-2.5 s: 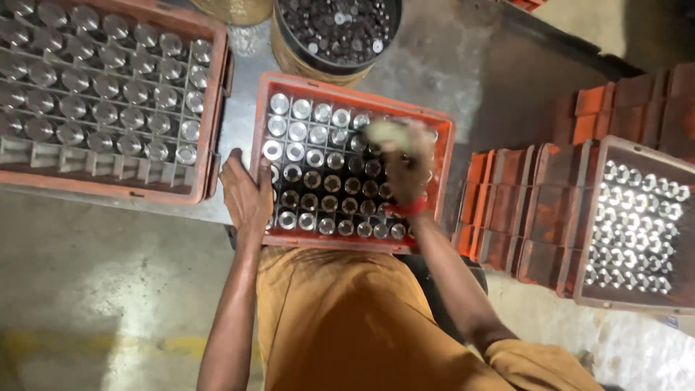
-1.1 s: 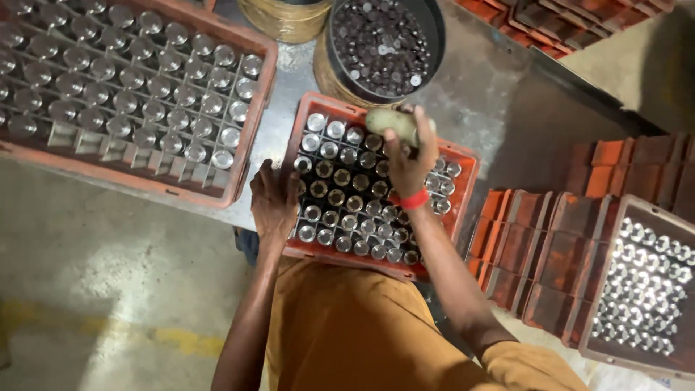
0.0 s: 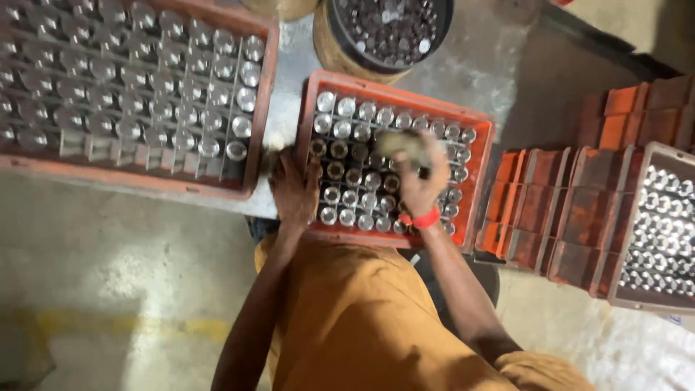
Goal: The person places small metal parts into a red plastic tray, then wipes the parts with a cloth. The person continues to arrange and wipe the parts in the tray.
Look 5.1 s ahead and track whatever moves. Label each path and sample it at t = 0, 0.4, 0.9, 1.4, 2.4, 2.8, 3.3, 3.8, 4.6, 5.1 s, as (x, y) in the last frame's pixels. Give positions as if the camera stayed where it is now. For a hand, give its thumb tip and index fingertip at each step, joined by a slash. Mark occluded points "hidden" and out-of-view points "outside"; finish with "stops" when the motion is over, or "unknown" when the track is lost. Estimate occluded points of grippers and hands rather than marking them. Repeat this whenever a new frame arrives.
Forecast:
cream plastic cylinder: (404, 147) (370, 182) (374, 203) (380, 218) (354, 186) (349, 198) (348, 161) (338, 145) (382, 106) (411, 78)
left hand: (316, 162)/(288, 149) (315, 163)/(291, 151) (314, 163)/(289, 148) (304, 161)/(285, 150) (307, 186)/(278, 172) (288, 178)/(274, 168) (299, 181)/(280, 170) (307, 186)/(284, 171) (297, 180)/(278, 169) (329, 217)/(303, 178)
right hand: (387, 156)/(399, 141) (367, 188)/(378, 174) (372, 208)/(377, 198) (366, 228)/(371, 218) (345, 200)/(357, 187) (332, 210)/(340, 198) (339, 173)/(347, 158) (338, 148)/(348, 124) (367, 112)/(387, 88) (413, 78)/(448, 43)

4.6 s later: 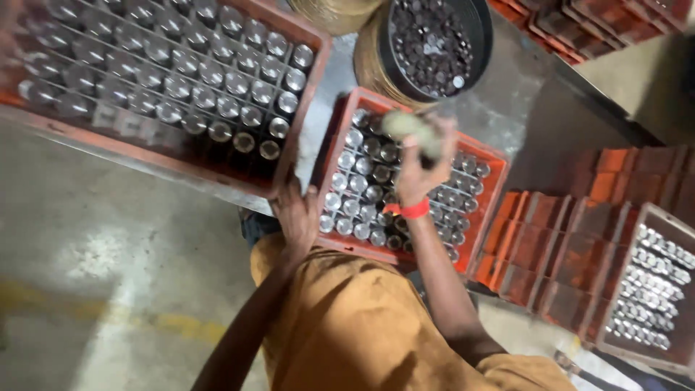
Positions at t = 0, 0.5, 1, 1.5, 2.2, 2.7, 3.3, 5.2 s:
cream plastic cylinder: (414, 133) (448, 113) (420, 117) (401, 126) (420, 130) (399, 211) (406, 278) (415, 51)
left hand: (313, 188)/(294, 175) (344, 229)/(326, 189) (339, 197)/(315, 165) (334, 199)/(318, 167) (326, 194)/(309, 164) (313, 210)/(298, 190) (412, 283)/(401, 259) unknown
right hand: (398, 136)/(421, 117) (453, 113)/(487, 88) (406, 125)/(438, 103) (391, 129)/(406, 108) (403, 134)/(421, 115) (377, 213)/(384, 196) (462, 267)/(458, 248) (429, 220)/(440, 217)

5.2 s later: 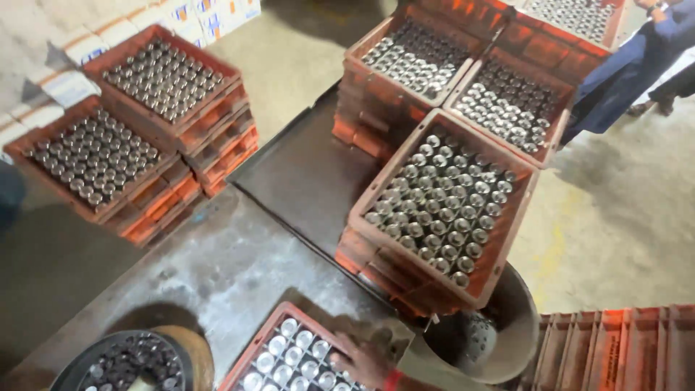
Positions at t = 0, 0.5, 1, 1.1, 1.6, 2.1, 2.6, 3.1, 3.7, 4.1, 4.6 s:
bright red tray of metal parts: (299, 367) (281, 313) outside outside outside (288, 370) (281, 304) (283, 260) (301, 210) (327, 176) (321, 175)
right hand: (332, 359)/(335, 336) (302, 334)/(313, 318) (301, 347)/(316, 333) (304, 346)/(316, 321) (327, 347)/(329, 335) (284, 279)/(298, 268) (254, 226)/(272, 215) (269, 189)/(292, 183) (334, 147)/(342, 132) (391, 148)/(386, 146) (374, 143)/(378, 142)

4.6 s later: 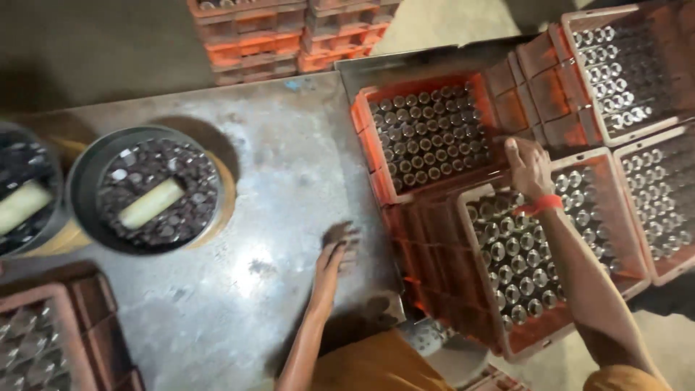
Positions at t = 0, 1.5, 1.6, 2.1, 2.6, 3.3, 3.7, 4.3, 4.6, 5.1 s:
dull red partly filled tray of metal parts: (33, 348) outside outside outside outside (197, 353) (310, 230) (379, 151) (422, 131) (456, 119)
left hand: (341, 247)/(349, 242) outside outside outside outside outside (253, 294)/(254, 290) (325, 158)/(314, 162) (388, 146)/(361, 142) (424, 124)/(396, 124)
right hand: (508, 140)/(508, 140) (191, 262)/(207, 259) (223, 229)/(220, 232) (229, 179)/(217, 197) (100, 349)/(132, 358) (279, 271)/(296, 272) (360, 148)/(378, 152) (444, 115)/(459, 126) (496, 79)/(518, 58) (479, 113)/(482, 86)

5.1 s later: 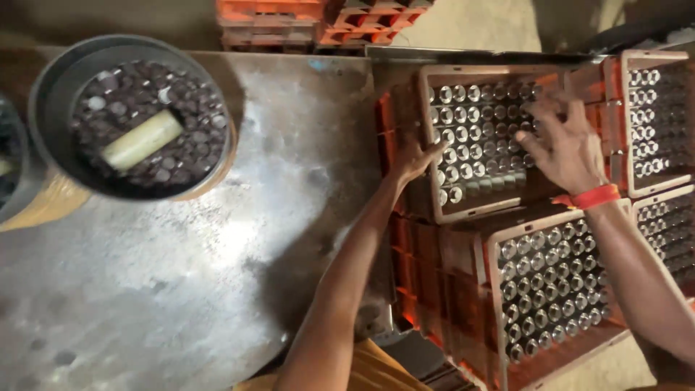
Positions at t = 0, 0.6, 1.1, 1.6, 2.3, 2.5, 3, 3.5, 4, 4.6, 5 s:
cream plastic cylinder: (142, 139) (142, 139) (142, 139) (142, 139) (176, 141) (242, 139) (277, 126) (258, 122) (233, 117) (223, 120) (223, 120)
round tub of brown discs: (132, 119) (132, 119) (132, 119) (132, 113) (171, 125) (243, 124) (283, 115) (262, 109) (235, 104) (204, 116) (204, 116)
round tub of black discs: (11, 163) (11, 163) (11, 163) (11, 163) outside (76, 157) (131, 130) (99, 120) (53, 114) (22, 123) (22, 123)
left hand: (456, 138)/(421, 128) outside outside outside (86, 213)/(94, 199) (145, 218)/(152, 204) (178, 193)/(188, 180) (153, 177)/(161, 168) (126, 168)/(130, 158) outside outside
right hand: (520, 141)/(531, 112) (288, 320)/(269, 300) (65, 361)/(60, 330) (103, 170)/(134, 135) (177, 188)/(171, 177) (255, 193)/(243, 182) (292, 173)/(284, 162) (264, 164)/(258, 155) (236, 158)/(233, 148) (122, 248)/(128, 224) outside

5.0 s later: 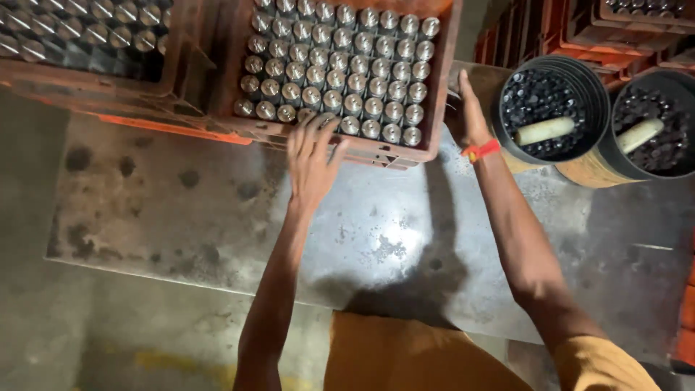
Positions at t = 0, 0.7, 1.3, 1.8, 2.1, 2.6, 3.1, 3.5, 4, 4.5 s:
dull red full tray of metal parts: (335, 71) (338, 71) (349, 89) (348, 83) (363, 131) (406, 208) (425, 306) (474, 304) (512, 282) (523, 271)
left hand: (343, 143)/(331, 128) (350, 105)/(337, 112) (369, 164)/(356, 160) (377, 153)/(354, 150) (355, 196)/(334, 181) (330, 186)/(298, 156) (346, 283)/(340, 274) (399, 284)/(392, 273) (427, 252)/(418, 247) (431, 216)/(408, 216)
right hand: (464, 70)/(433, 76) (461, 78)/(447, 80) (462, 102)/(441, 95) (466, 93)/(449, 93) (446, 184)/(436, 183) (474, 288)/(458, 270) (515, 321)/(512, 329) (567, 325)/(571, 335) (593, 281)/(589, 295) (593, 257)/(615, 246)

